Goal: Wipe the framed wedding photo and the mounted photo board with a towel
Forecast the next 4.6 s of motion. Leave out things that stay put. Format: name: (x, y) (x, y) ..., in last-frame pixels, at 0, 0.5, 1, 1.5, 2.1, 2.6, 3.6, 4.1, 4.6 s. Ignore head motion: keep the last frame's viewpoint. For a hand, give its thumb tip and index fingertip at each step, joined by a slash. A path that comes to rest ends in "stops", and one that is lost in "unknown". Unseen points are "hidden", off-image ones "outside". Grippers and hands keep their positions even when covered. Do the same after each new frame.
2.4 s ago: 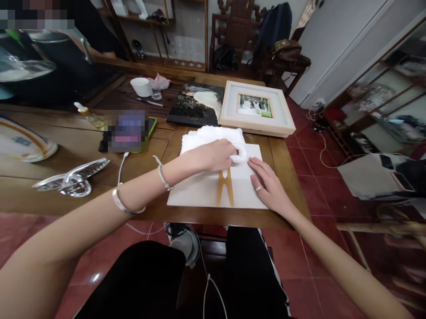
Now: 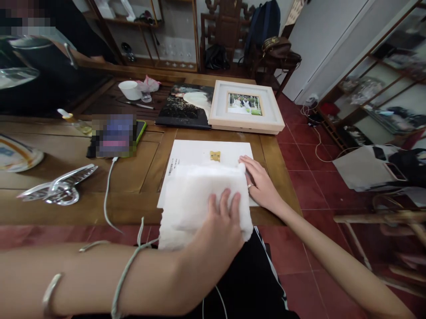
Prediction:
white towel: (203, 202) (205, 152) (206, 165) (216, 195) (198, 156) (199, 203) (165, 194) (175, 152) (170, 174)
left hand: (229, 230)/(234, 217) (223, 172)/(228, 169) (228, 189)/(233, 181) (245, 228)/(247, 213) (216, 177)/(221, 172) (224, 236)/(227, 228) (178, 225)/(186, 225) (177, 175)/(188, 176) (175, 197)/(186, 198)
right hand: (244, 174)/(236, 160) (243, 174)/(236, 159) (245, 171)/(240, 156) (252, 165)/(244, 153) (242, 173)/(238, 157) stops

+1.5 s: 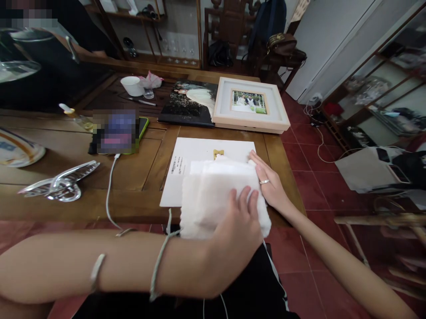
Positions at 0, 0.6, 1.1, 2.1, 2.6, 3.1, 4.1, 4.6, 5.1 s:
white towel: (220, 195) (202, 154) (202, 203) (168, 192) (178, 149) (174, 172) (175, 144) (195, 148) hidden
left hand: (249, 229)/(251, 214) (220, 176)/(225, 171) (228, 237)/(231, 228) (181, 224)/(189, 225) (181, 173)/(191, 174) (178, 196)/(190, 197) (179, 157)/(184, 162) (202, 145)/(203, 151) unknown
right hand: (257, 165)/(248, 153) (246, 173)/(243, 156) stops

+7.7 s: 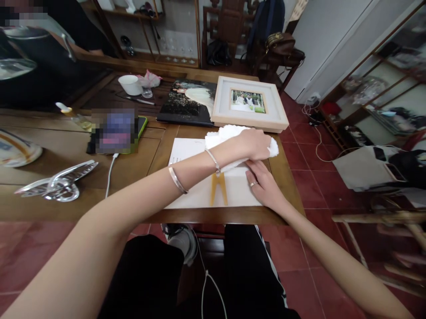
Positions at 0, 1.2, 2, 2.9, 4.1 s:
white towel: (236, 142) (206, 173) (199, 172) (192, 171) (173, 146)
left hand: (260, 149)/(258, 150) (232, 195)/(234, 185) (225, 195)/(230, 187) (212, 199)/(219, 192) (184, 169)/(190, 171)

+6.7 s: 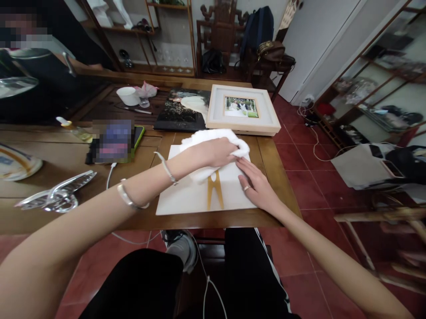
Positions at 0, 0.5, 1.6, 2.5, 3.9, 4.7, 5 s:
white towel: (213, 146) (205, 151) (204, 156) (185, 150) (180, 178) (201, 165) (206, 156)
left hand: (235, 155)/(231, 157) (219, 164)/(222, 164) (226, 174)/(228, 170) (200, 167)/(206, 163) (204, 198)/(211, 192) (224, 186)/(227, 182) (227, 179)/(230, 174)
right hand: (240, 177)/(233, 162) (246, 173)/(234, 161) (248, 169)/(240, 159) (244, 171)/(239, 159) (239, 174)/(234, 162) (242, 173)/(233, 161) (243, 174)/(234, 161)

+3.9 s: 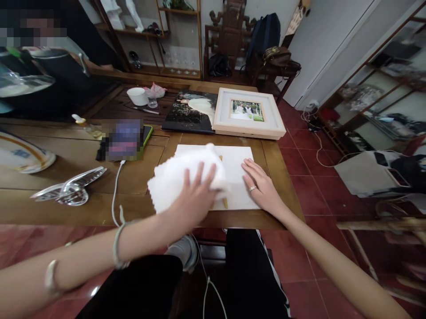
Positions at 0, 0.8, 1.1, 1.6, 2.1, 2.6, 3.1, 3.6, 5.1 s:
white towel: (186, 177) (207, 166) (212, 157) (211, 159) (212, 152) (219, 192) (200, 158) (201, 208) (182, 156)
left hand: (209, 199)/(216, 192) (230, 187)/(232, 183) (233, 180)/(235, 176) (235, 175)/(235, 172) (243, 158)/(238, 158) (245, 219)/(245, 210) (220, 177)/(222, 172) (223, 241)/(225, 234) (210, 169)/(213, 166)
right hand: (244, 176)/(239, 164) (247, 175)/(239, 163) (248, 176)/(239, 163) (248, 177)/(239, 164) (249, 176)/(241, 163) (258, 169)/(250, 157) (244, 178)/(239, 163) stops

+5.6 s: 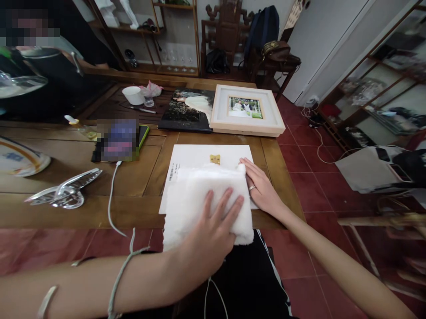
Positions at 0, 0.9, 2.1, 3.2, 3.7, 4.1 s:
white towel: (205, 204) (204, 182) (167, 160) (172, 158) (167, 162) (163, 182)
white-backed photo board with tan stand: (211, 168) (211, 168) (201, 173) (225, 192) (261, 231) hidden
left hand: (231, 236)/(231, 229) (226, 215)/(228, 208) (191, 179)/(193, 177) (190, 175)/(191, 175) (185, 178)/(191, 176) (188, 212)/(191, 204)
right hand: (246, 177)/(236, 161) (247, 173)/(238, 162) (239, 182)/(231, 165) (233, 230)/(226, 193) (304, 260)/(276, 240) unknown

